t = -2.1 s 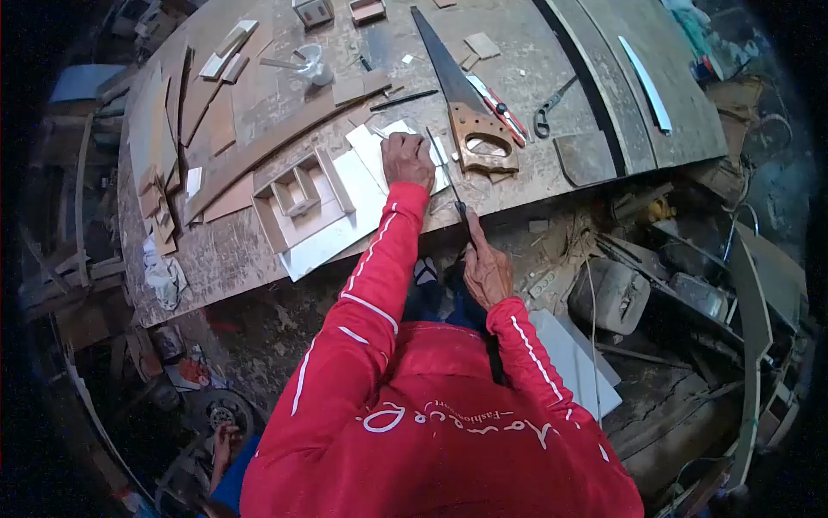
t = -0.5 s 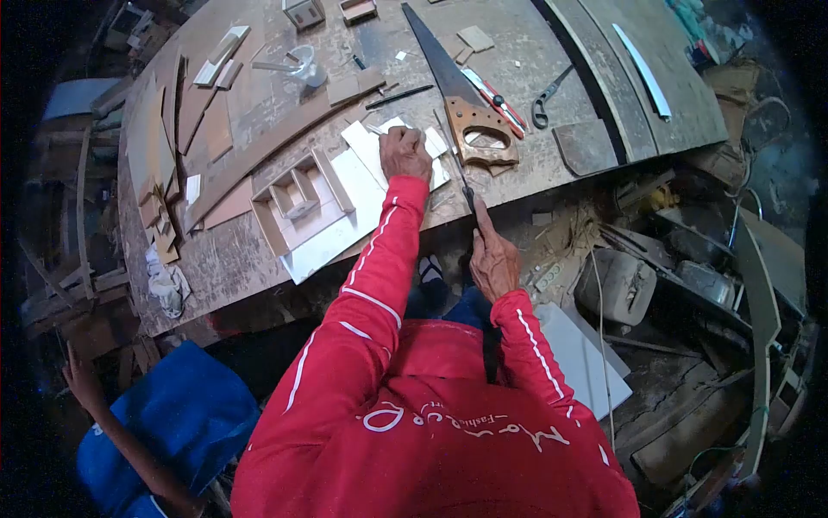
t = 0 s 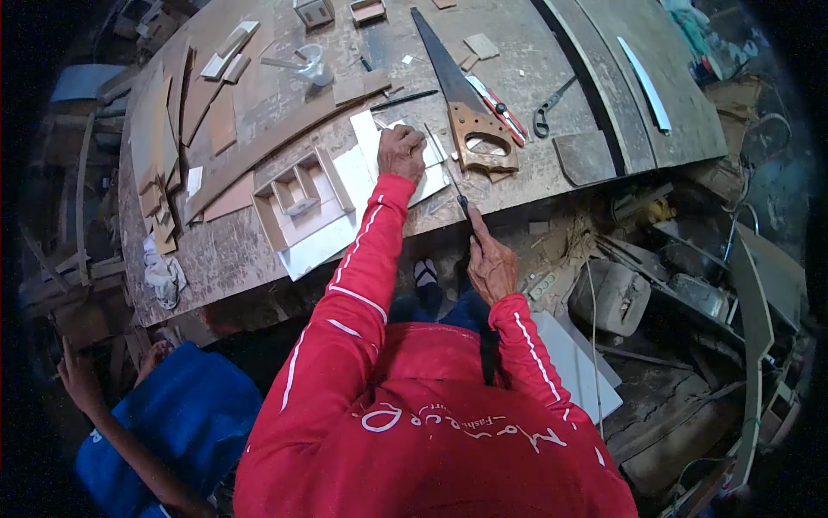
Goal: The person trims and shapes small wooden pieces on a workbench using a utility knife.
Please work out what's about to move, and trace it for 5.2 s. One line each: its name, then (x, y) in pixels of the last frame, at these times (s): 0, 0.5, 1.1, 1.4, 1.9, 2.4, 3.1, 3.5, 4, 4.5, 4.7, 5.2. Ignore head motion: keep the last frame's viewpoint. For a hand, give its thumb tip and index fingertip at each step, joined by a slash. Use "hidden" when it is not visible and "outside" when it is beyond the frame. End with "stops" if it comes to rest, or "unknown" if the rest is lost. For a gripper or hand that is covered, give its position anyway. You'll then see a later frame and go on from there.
thin-bladed knife with black handle: (454, 185) (453, 186) (449, 187) (447, 182) (445, 177) (448, 179) (445, 178) (440, 170) (440, 167) (441, 165) (446, 173) (448, 159)
left hand: (419, 142)/(423, 139) (422, 140)/(421, 136) (422, 140)/(422, 137) (422, 140)/(422, 137) (425, 163)/(421, 147) stops
right hand: (476, 241)/(474, 205) (477, 244)/(474, 206) (470, 245)/(467, 206) (468, 236)/(464, 197) (464, 232)/(463, 193) (469, 235)/(466, 197) (468, 232)/(464, 193) (460, 220)/(458, 182) (465, 219)/(459, 177) (464, 218)/(460, 176) (473, 226)/(468, 185) (471, 221)/(472, 176)

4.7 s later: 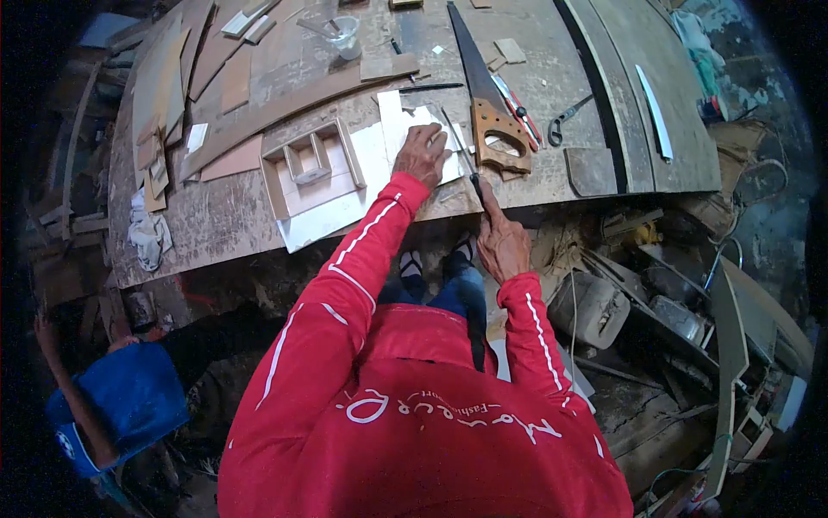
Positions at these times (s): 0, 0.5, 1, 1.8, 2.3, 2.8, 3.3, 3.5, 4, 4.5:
right hand: (486, 219)/(488, 178) (487, 212)/(496, 169) (488, 224)/(489, 184) (481, 221)/(483, 179) (480, 224)/(482, 180) (479, 209)/(480, 168) (485, 220)/(486, 178) (490, 237)/(489, 195) (482, 210)/(479, 168) (484, 227)/(485, 185)

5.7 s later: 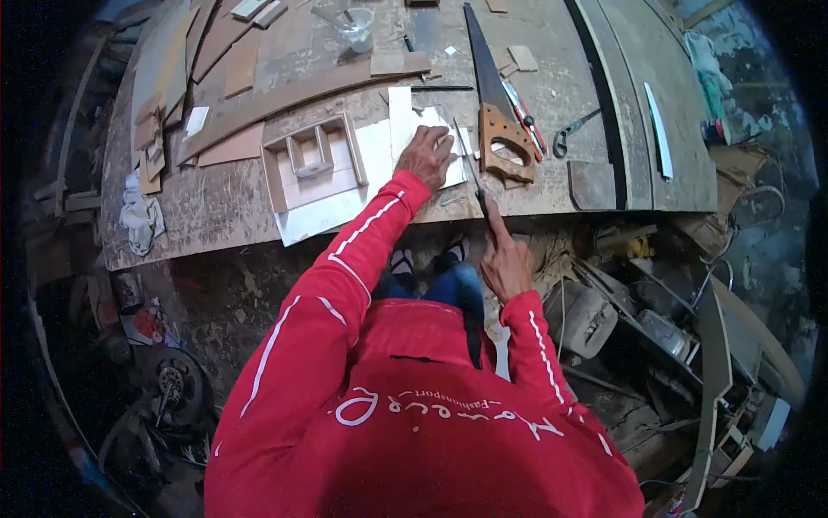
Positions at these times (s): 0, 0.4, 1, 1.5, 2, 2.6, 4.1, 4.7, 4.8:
thin-bladed knife with black handle: (475, 180) (470, 168) (469, 173) (475, 181) (469, 160) (471, 165) (468, 161) (469, 169) (464, 149)
right hand: (489, 236)/(492, 196) (483, 223)/(486, 182) (482, 231)/(485, 191) (491, 237)/(496, 196) (484, 214)/(488, 174) (482, 219)/(491, 175) (475, 209)/(478, 171) (481, 217)/(482, 179) (474, 191)/(475, 155)

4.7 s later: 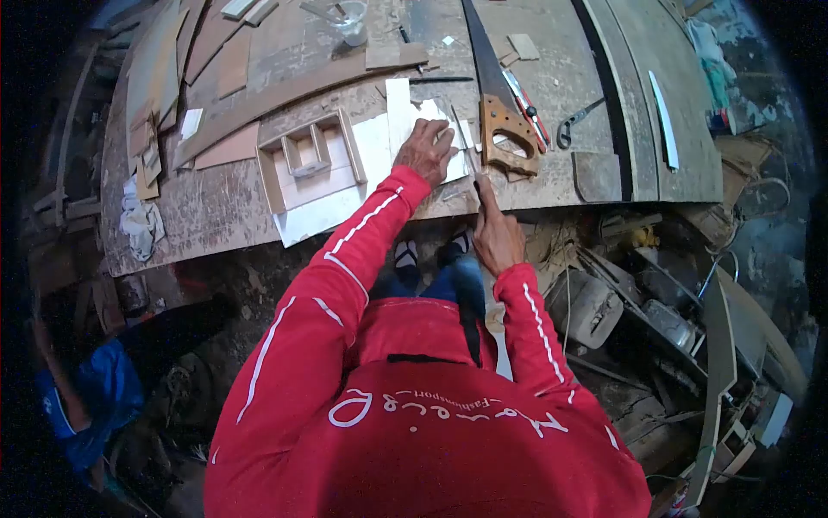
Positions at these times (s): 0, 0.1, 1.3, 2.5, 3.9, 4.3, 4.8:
thin-bladed knife with black handle: (471, 163) (465, 143) (479, 181) (486, 188) (470, 153) (469, 158) (471, 171)
thin small wooden stick: (458, 150) (458, 149) (460, 150) (461, 128) (456, 151) stops
right hand: (484, 213)/(484, 174) (476, 186)/(476, 148) (490, 228)/(495, 188) (492, 243)/(502, 206) (476, 203)/(482, 166) (475, 207)/(481, 170) (476, 220)/(485, 182)

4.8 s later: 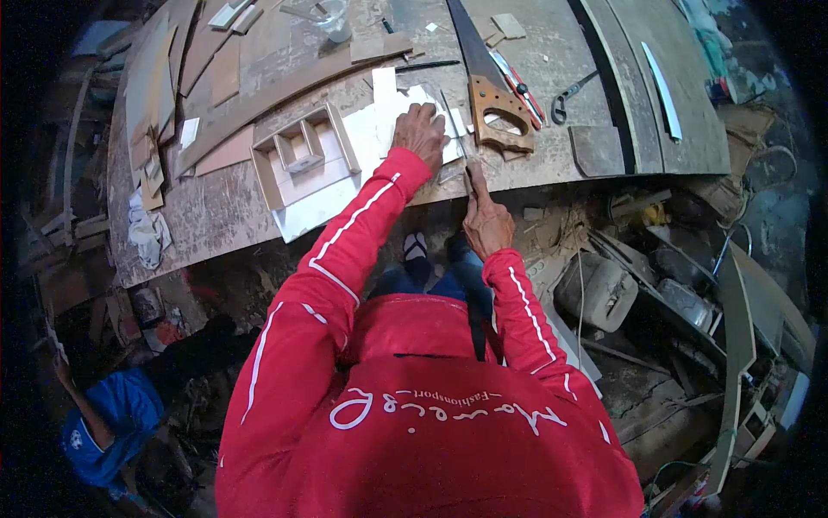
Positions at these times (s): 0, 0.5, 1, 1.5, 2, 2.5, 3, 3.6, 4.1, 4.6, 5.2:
thin-bladed knife with black handle: (463, 152) (462, 153) (465, 161) (466, 162) (462, 149) (460, 144) (466, 157) (457, 138) (457, 135) (465, 150) (459, 137)
thin small wooden stick: (450, 139) (417, 155) (417, 156) (418, 157) (418, 156) (417, 156) (417, 151) stops
right hand: (473, 201)/(478, 161) (470, 205)/(475, 167) (473, 210)/(479, 175) (473, 210)/(477, 175) (471, 202)/(476, 163) (469, 195)/(474, 156) (475, 209)/(481, 166) (469, 195)/(471, 144) (463, 187)/(466, 137) (473, 201)/(474, 155) (472, 193)/(471, 144)

